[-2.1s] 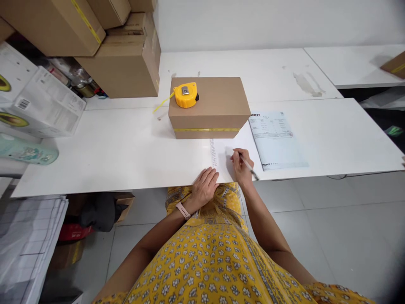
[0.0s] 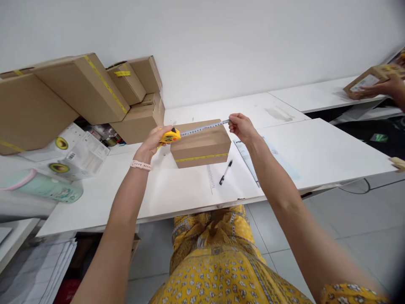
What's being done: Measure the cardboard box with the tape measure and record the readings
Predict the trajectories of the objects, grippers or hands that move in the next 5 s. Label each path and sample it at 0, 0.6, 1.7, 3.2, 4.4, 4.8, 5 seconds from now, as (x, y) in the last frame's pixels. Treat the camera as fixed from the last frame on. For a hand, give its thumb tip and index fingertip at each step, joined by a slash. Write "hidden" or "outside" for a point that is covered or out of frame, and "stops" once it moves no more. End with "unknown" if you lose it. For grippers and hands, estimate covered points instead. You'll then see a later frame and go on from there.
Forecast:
yellow tape measure: (170, 136) (159, 138) (156, 140) (203, 169) (201, 191) (208, 193) (211, 193)
left hand: (174, 128)/(172, 132) (162, 129)/(161, 133) (160, 132)/(159, 137) (203, 159)/(205, 162) (204, 185)/(202, 179) (212, 186)/(210, 182) (216, 188)/(213, 184)
right hand: (224, 120)/(229, 121) (220, 129)/(221, 130) (222, 126)/(224, 131) (205, 108)/(204, 115) (215, 118)/(210, 122) (214, 123)/(200, 118) (212, 122)/(200, 119)

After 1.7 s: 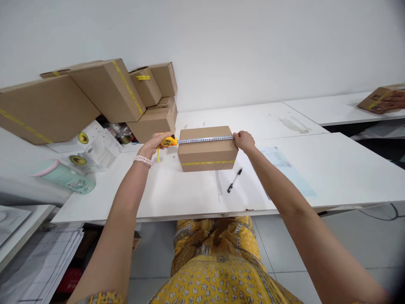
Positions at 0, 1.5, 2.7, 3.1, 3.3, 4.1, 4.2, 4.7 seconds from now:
brown cardboard box with yellow tape: (208, 149) (208, 149) (212, 145) (212, 145) (212, 145) (211, 138) stops
yellow tape measure: (168, 142) (214, 175) (209, 197) (217, 200) (219, 201) (212, 188) stops
left hand: (174, 134)/(172, 139) (216, 166)/(217, 168) (214, 192)/(212, 185) (222, 194)/(219, 189) (226, 196)/(222, 192) (217, 183)/(216, 180) stops
right hand: (235, 133)/(236, 138) (219, 114)/(217, 120) (229, 124)/(224, 129) (227, 130)/(214, 124) (226, 129)/(213, 125) (216, 122)/(213, 121) stops

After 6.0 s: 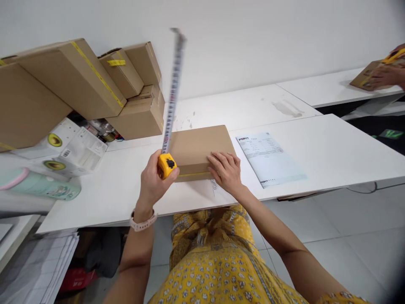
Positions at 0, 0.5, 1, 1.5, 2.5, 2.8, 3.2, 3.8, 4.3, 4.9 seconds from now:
brown cardboard box with yellow tape: (199, 152) (202, 154) (202, 154) (201, 152) (203, 139) stops
yellow tape measure: (166, 165) (188, 196) (188, 152) (191, 146) (195, 132) stops
black and clear pen: (229, 173) (229, 173) (229, 173) (229, 173) (234, 181) (220, 189) (219, 190) (245, 177) (239, 187) (237, 186)
left hand: (176, 170)/(166, 154) (193, 205)/(202, 179) (198, 167)/(193, 143) (205, 168)/(198, 142) (217, 207)/(220, 196) stops
right hand: (211, 167)/(207, 158) (284, 149)/(263, 154) (237, 172)/(231, 170) (233, 170)/(230, 167) (240, 179)/(235, 175) (230, 187)/(224, 181) (222, 190)/(217, 192) (231, 177)/(229, 176) (217, 186)/(221, 188) (217, 186)/(223, 191)

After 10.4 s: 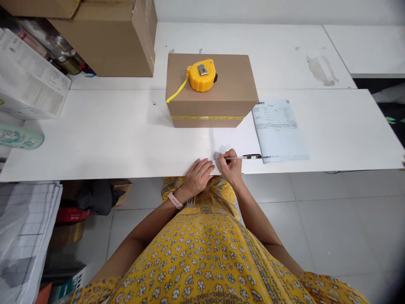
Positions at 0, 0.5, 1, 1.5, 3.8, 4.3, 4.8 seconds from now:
yellow tape measure: (202, 75) (202, 75) (202, 75) (202, 75) (143, 68) stops
black and clear pen: (242, 157) (242, 157) (254, 158) (239, 144) stops
left hand: (213, 175)/(215, 167) (212, 175)/(216, 167) (212, 175)/(215, 167) (208, 151)/(209, 143) (143, 50)/(149, 66) (144, 49)/(148, 64) (145, 48)/(148, 62)
right hand: (220, 155)/(224, 161) (220, 155)/(225, 161) (231, 148)/(232, 152) (253, 140)/(249, 127) (244, 70)/(244, 87) (245, 69)/(245, 88) (245, 69)/(237, 84)

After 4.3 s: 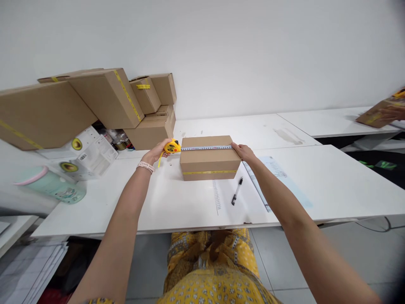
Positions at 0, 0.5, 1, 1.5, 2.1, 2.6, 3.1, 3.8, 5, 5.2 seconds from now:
yellow tape measure: (171, 147) (172, 147) (171, 148) (182, 182) (220, 185) (226, 187) (212, 191) (171, 166) (223, 228) (220, 230)
left hand: (173, 140)/(173, 145) (174, 139)/(174, 144) (173, 142)/(174, 146) (188, 184)/(193, 175) (223, 173)/(224, 178) (232, 176)/(228, 181) (215, 186)/(213, 181) (171, 163)/(173, 157) (226, 224)/(224, 213) (224, 226)/(222, 215)
right hand: (231, 143)/(234, 152) (231, 143)/(228, 150) (229, 144)/(233, 150) (229, 131)/(232, 138) (209, 133)/(215, 139) (211, 135)/(217, 140) (223, 122)/(220, 127) (229, 139)/(232, 138) (226, 144)/(214, 139) (225, 145)/(213, 140)

